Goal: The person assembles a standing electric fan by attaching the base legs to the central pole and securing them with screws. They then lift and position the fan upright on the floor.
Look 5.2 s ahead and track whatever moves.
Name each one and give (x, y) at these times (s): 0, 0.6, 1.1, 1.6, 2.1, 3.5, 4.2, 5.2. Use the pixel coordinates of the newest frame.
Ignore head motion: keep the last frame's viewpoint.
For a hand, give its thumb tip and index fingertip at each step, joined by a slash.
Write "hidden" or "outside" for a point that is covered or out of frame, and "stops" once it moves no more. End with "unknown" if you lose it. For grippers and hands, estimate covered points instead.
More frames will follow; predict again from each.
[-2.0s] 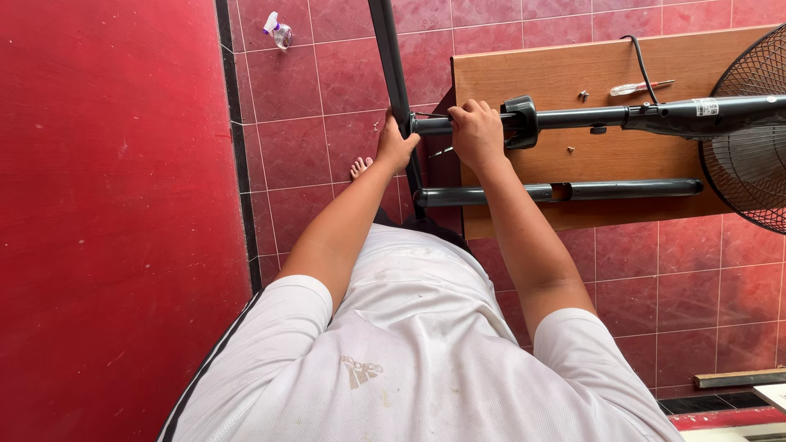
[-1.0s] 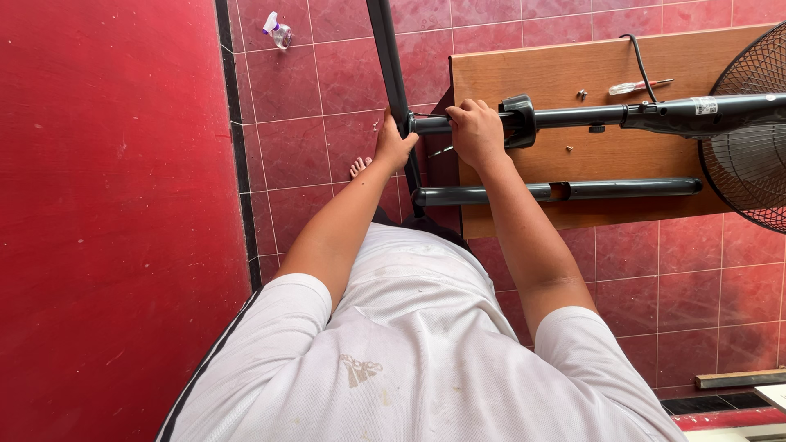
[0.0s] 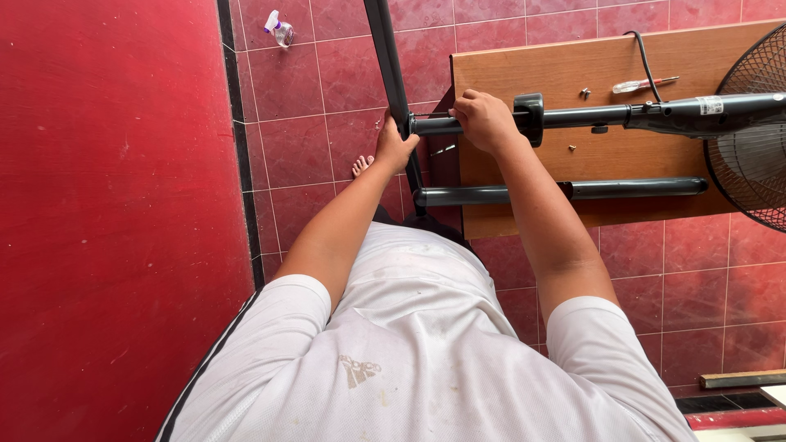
left hand: (415, 135)/(402, 108) (414, 133)/(399, 103) (414, 134)/(398, 104) (415, 133)/(401, 106) (416, 134)/(401, 106) (399, 117)/(409, 113) (416, 139)/(408, 109) (416, 141)/(410, 119)

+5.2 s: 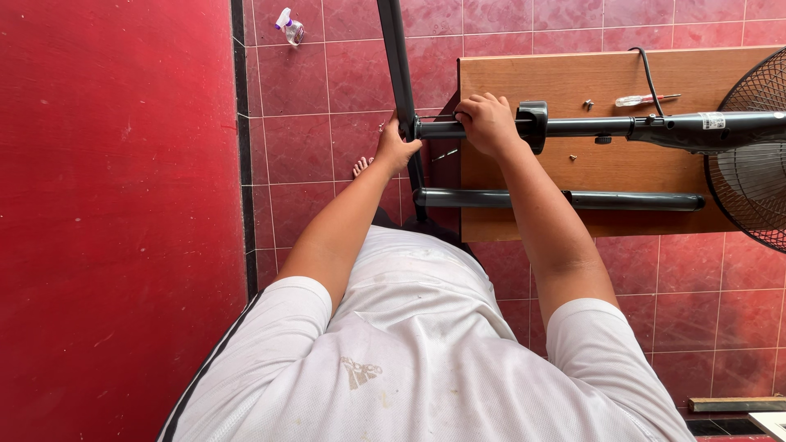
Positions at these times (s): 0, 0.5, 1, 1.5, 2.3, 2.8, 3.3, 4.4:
black-handled screwdriver: (459, 115) (459, 115) (460, 114) (462, 117) (461, 117) (458, 119) (453, 121) (502, 250)
left hand: (419, 141)/(414, 118) (419, 142)/(414, 117) (419, 140)/(414, 115) (420, 141)/(414, 117) (419, 142)/(414, 117) (417, 142)/(413, 121) (417, 142)/(408, 112) (492, 171)/(510, 159)
right hand: (460, 116)/(459, 114) (460, 116)/(456, 112) (459, 118)/(458, 111) (459, 118)/(460, 113) (457, 124)/(458, 113) (453, 125)/(463, 124) (457, 125)/(460, 121) (506, 230)/(506, 231)

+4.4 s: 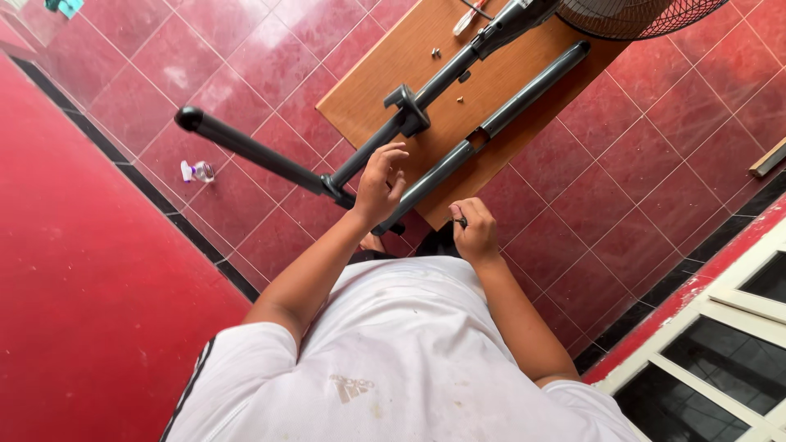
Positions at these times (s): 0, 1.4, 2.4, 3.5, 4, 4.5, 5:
black notched base leg tube: (478, 139) (478, 139) (478, 139) (478, 139) (478, 139) (488, 135) (513, 118)
black-handled screwdriver: (462, 221) (499, 117) (398, 249) (365, 258) (397, 234) (458, 239) (453, 224)
left hand: (401, 174)/(405, 156) (431, 63)/(423, 44) (358, 237)/(342, 218) (358, 197)/(347, 191) (365, 207)/(359, 220) (399, 215)/(385, 214) (416, 189)/(393, 199)
right hand: (452, 204)/(453, 205) (479, 108)/(477, 91) (383, 252)/(382, 245) (344, 256)/(349, 253) (381, 227)/(385, 224) (442, 238)/(444, 233) (437, 224)/(439, 222)

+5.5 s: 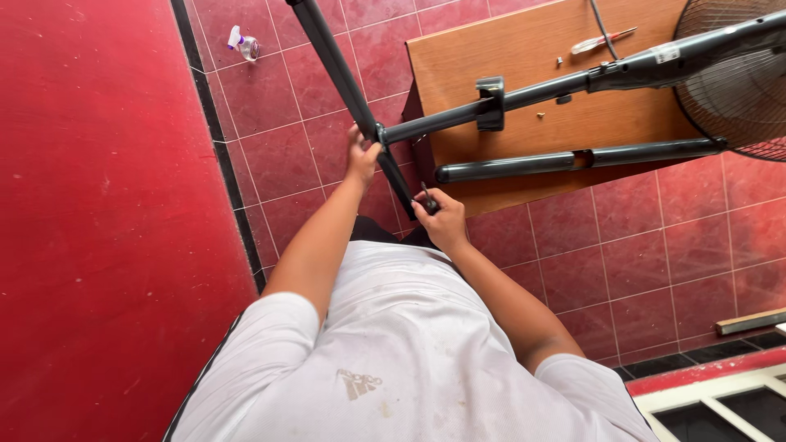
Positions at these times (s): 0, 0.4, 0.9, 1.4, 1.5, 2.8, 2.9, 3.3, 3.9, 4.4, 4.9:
black-handled screwdriver: (430, 204) (412, 159) (407, 148) stops
left hand: (383, 143)/(361, 123) (388, 136)/(385, 138) stops
right hand: (414, 203)/(418, 202) (399, 155)/(401, 154) (391, 146)/(393, 147) stops

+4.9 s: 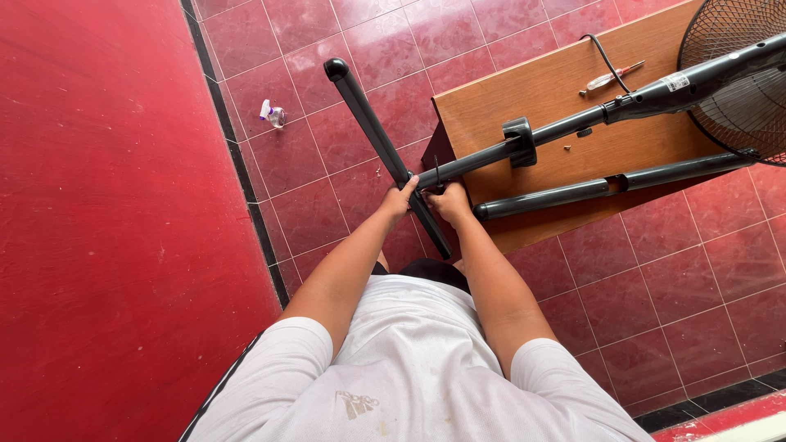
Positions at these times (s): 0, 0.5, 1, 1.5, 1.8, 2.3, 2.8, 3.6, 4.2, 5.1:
left hand: (416, 176)/(417, 184) (413, 180)/(407, 182) (413, 180)/(412, 187) (414, 182)/(413, 188) (414, 182)/(412, 186) (414, 181)/(413, 186) (417, 190)/(415, 189) (419, 191)/(413, 188) (420, 191)/(415, 192) (410, 174)/(403, 175)
right hand: (424, 195)/(424, 191) (422, 193)/(425, 188) (423, 193)/(424, 192) (424, 194)/(424, 197) (424, 194)/(426, 198) (423, 195)/(426, 200) (425, 195)/(425, 197) (423, 192)/(424, 192) (424, 191)/(426, 189) (417, 178)/(420, 181)

